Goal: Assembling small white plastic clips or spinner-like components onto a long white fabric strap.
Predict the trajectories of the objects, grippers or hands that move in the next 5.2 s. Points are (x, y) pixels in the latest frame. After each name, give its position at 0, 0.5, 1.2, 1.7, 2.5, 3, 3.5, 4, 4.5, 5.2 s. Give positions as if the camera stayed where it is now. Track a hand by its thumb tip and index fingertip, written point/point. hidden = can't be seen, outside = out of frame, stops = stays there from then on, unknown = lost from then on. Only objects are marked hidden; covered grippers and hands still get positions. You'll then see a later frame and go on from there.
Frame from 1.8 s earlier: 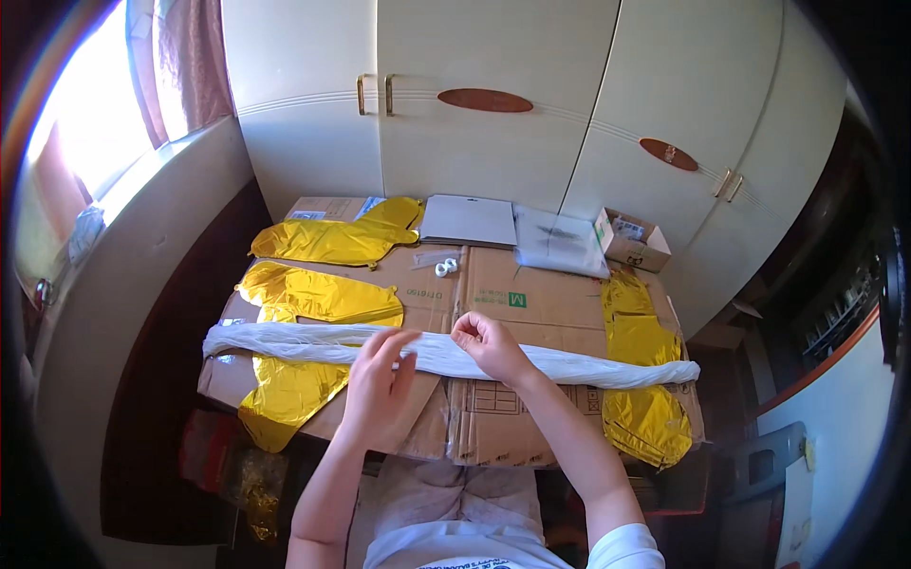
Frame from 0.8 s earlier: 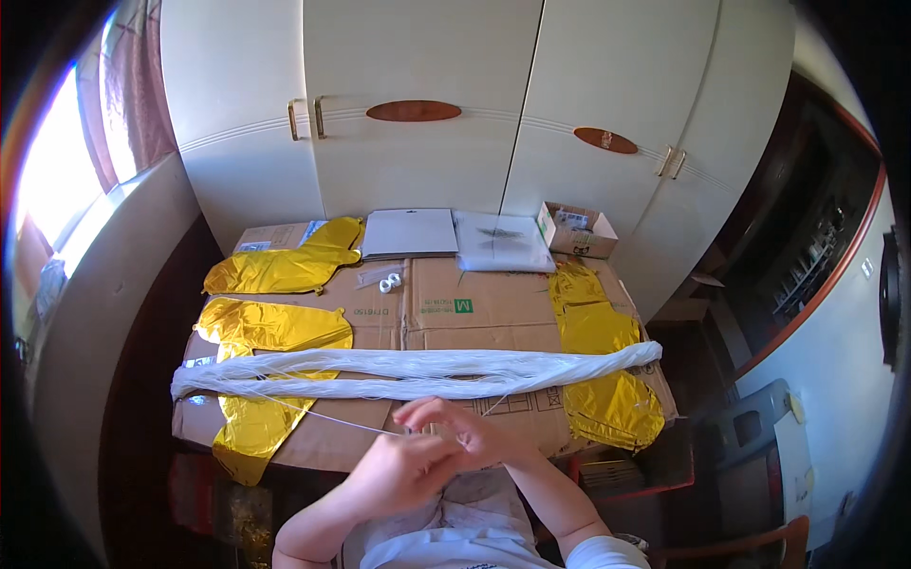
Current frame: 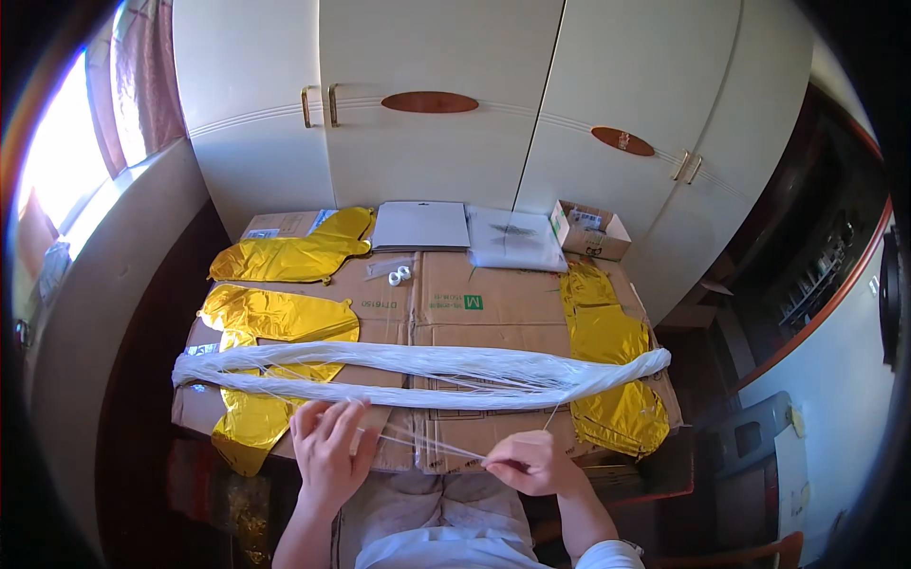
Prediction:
white string wound into a small coil: (424, 444) (408, 491) (402, 489) (395, 479) (382, 483) (402, 524) (407, 329) (414, 242) (416, 216) (423, 224)
left hand: (372, 432)/(363, 416) (379, 468)/(368, 473) (343, 501)/(368, 510) (387, 500)/(400, 491) (376, 498)/(396, 502) (387, 520)/(399, 516) (407, 339)/(420, 341) (408, 266)/(422, 266) (415, 250)/(427, 250) (422, 256)/(437, 249)
right hand: (492, 464)/(491, 460) (431, 507)/(431, 501) (435, 487)/(447, 484) (447, 503)/(455, 500) (436, 515)/(436, 509) (442, 522)/(444, 518) (454, 324)/(453, 317) (449, 262)/(449, 264) (424, 285)/(427, 286) (432, 270)/(430, 266)

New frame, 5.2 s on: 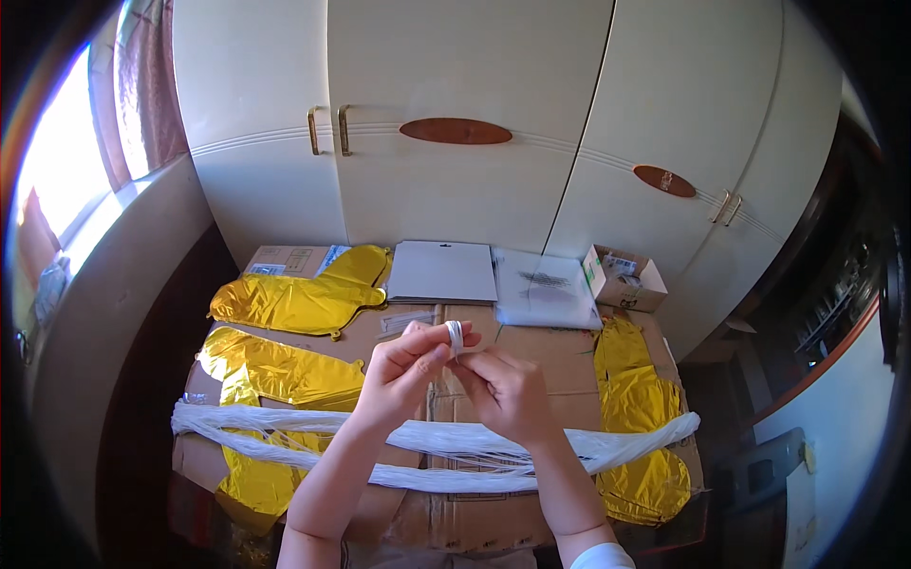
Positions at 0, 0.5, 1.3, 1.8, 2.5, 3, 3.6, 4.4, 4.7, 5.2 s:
white string wound into a small coil: (455, 337) (454, 329) (453, 368) (456, 382) (425, 342) stops
white string wound into a small coil: hidden hidden hidden hidden hidden hidden hidden (446, 408) (471, 390) (470, 391)
left hand: (449, 349)/(467, 338) (448, 350)/(465, 325) (463, 372)/(471, 369) (456, 391)/(444, 373) (345, 309)/(339, 306) (348, 312)/(344, 307) (390, 332)/(388, 329) (442, 398)/(436, 385) (466, 400)/(458, 400) (478, 385)/(475, 388)
right hand: (460, 364)/(458, 359) (467, 359)/(464, 352) (475, 378)/(452, 365) (467, 384)/(462, 372) (431, 334)/(435, 333) (439, 349)/(439, 339) (439, 433)/(443, 429) (447, 413)/(449, 412) (479, 396)/(478, 380) (468, 422)/(453, 406)

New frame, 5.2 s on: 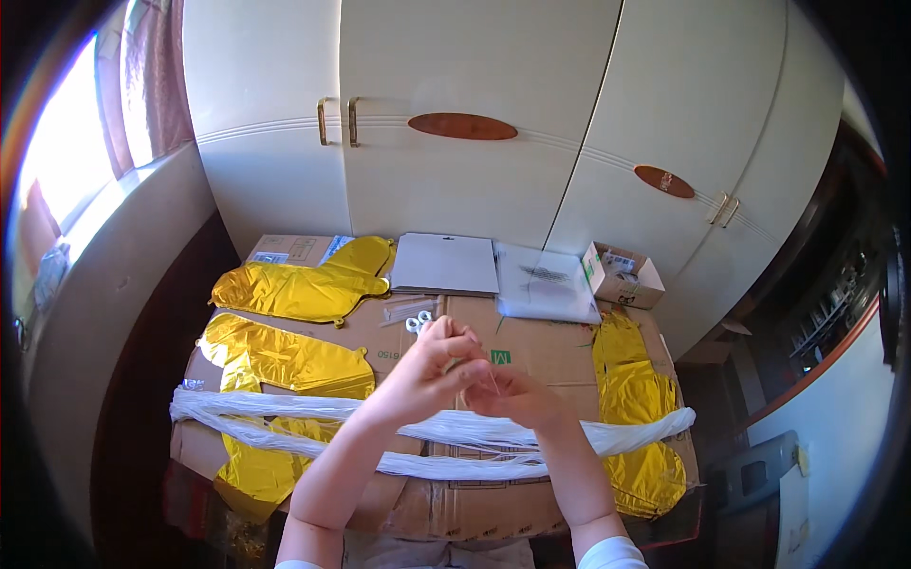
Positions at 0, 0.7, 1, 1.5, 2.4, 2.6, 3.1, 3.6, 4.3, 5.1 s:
white string wound into a small coil: (477, 376) (457, 368) (477, 356) (464, 363) (461, 370) (455, 301) (472, 358) (469, 364) (472, 375) (475, 331)
left hand: (485, 369)/(481, 372) (427, 338)/(421, 361) (465, 346)/(452, 344) (441, 339)/(435, 352) (454, 351)/(445, 378) (452, 324)/(458, 334) (448, 332)/(437, 343) (459, 364)/(453, 374) (462, 373)/(473, 377) (464, 342)/(475, 338)
right hand: (474, 407)/(459, 391) (503, 358)/(497, 368) (482, 378)/(483, 380) (487, 371)/(489, 369) (479, 364)/(484, 364) (470, 372)/(473, 372) (506, 370)/(502, 378) (502, 353)/(497, 353) (489, 354)/(487, 350) (473, 377)/(474, 373)

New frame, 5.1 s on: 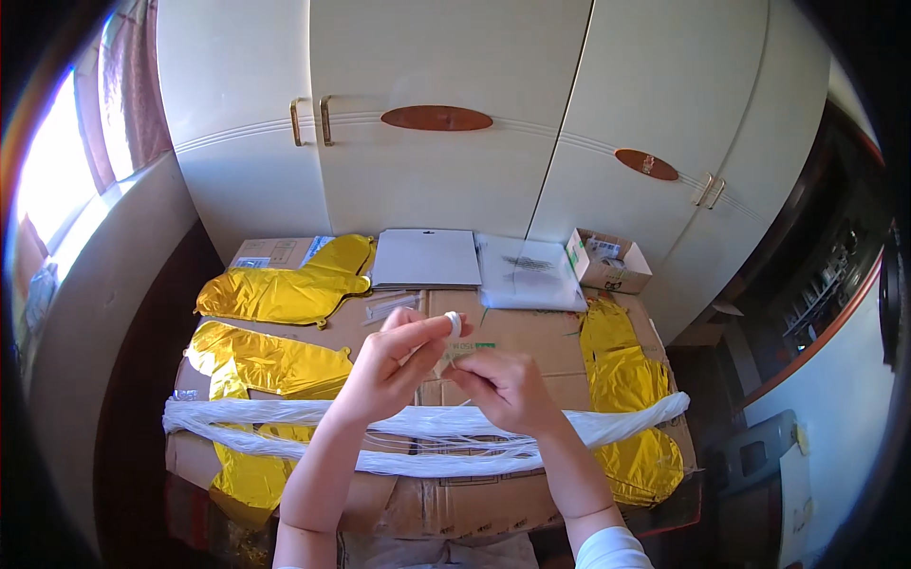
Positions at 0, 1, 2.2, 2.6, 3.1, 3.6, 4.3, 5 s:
white string wound into a small coil: (454, 326) (457, 344) (447, 337) (449, 354) (457, 366) (446, 365) (427, 342) (414, 321)
left hand: (442, 338)/(454, 333) (447, 350)/(455, 346) (443, 344)/(455, 347) (455, 356)/(460, 355) (457, 372)/(462, 372) (451, 369)/(450, 372) (408, 316)/(404, 311) (325, 290)/(329, 291)
right hand: (454, 374)/(455, 369) (470, 352)/(472, 346) (468, 348)/(467, 337) (465, 359)/(455, 339) (468, 375)/(464, 355) (462, 371)/(467, 362) (447, 329)/(448, 325) (421, 317)/(425, 317)

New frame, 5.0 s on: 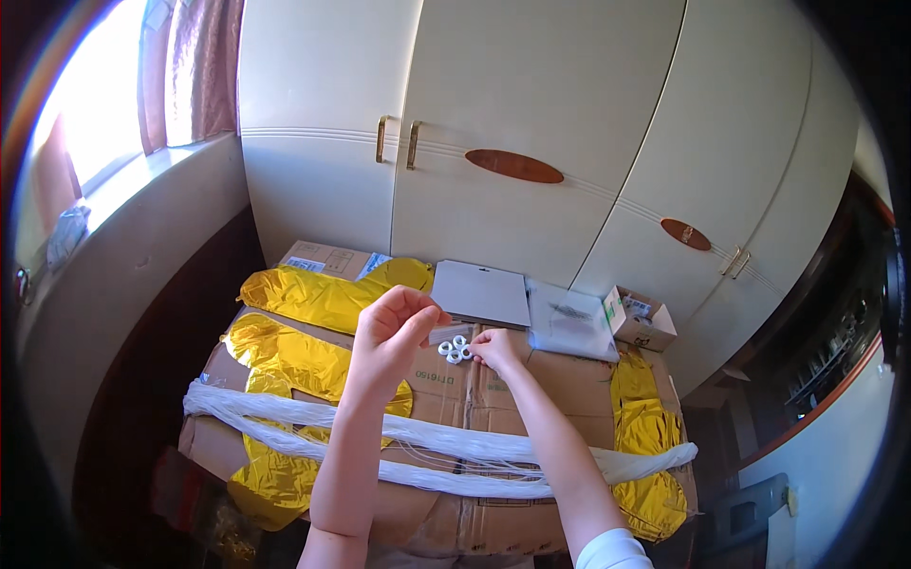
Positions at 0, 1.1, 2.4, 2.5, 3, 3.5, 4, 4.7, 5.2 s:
white string wound into a small coil: hidden hidden (485, 414) (484, 423) (488, 404) (537, 409) (475, 409) (475, 400) (469, 406)
left hand: (434, 309)/(436, 311) (446, 310)/(449, 315) (475, 423)/(470, 422) (476, 432)/(472, 428) (477, 423)/(473, 411) (486, 435)/(484, 413) (474, 415)/(479, 406) (461, 404)/(463, 392) (451, 392)/(451, 393)
right hand: (468, 347)/(471, 348) (482, 345)/(477, 345) (491, 422)/(486, 404) (493, 424)/(490, 414) (533, 380)/(523, 396) (643, 355)/(636, 339) (482, 401)/(463, 400) (483, 415)/(482, 417) (482, 432)/(481, 430)

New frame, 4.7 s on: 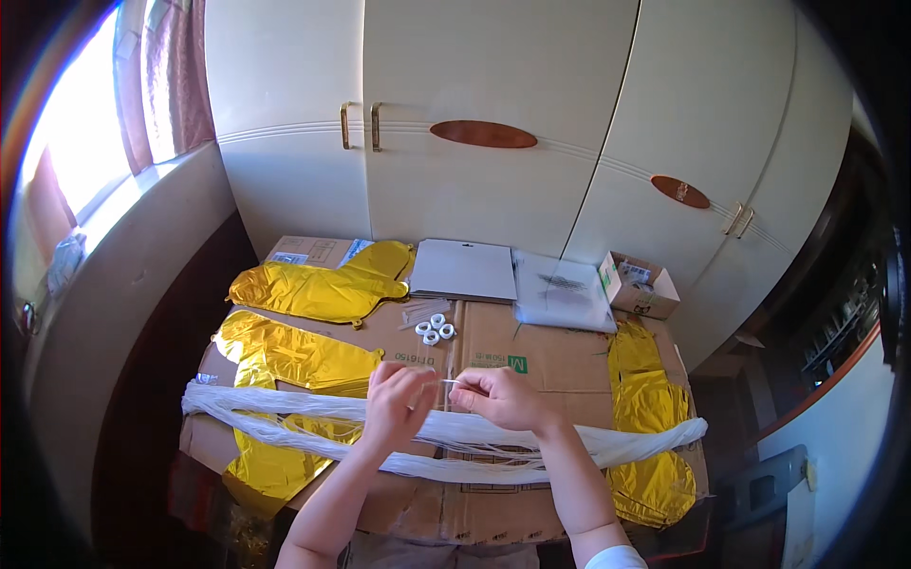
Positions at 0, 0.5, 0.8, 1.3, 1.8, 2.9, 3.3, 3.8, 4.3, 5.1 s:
white string wound into a small coil: (446, 381) (438, 388) (432, 375) (419, 359) (418, 356) (427, 394) (421, 388) (428, 366) (438, 399) (433, 379)
left hand: (431, 386)/(431, 373) (418, 373)/(419, 375) (382, 366)/(403, 357) (389, 357)/(410, 364) (400, 371)/(416, 352) (407, 392)/(418, 403) (399, 391)/(415, 387) (420, 381)/(434, 379) (427, 404)/(438, 403) (421, 388)/(437, 384)
right hand: (453, 397)/(455, 399) (451, 415)/(453, 413) (456, 403)/(456, 400) (448, 401)/(455, 400) (442, 400)/(450, 398) (450, 388)/(451, 388) (452, 387)/(450, 388) (439, 409)/(440, 406) (454, 385)/(452, 384) (445, 393)/(444, 391)

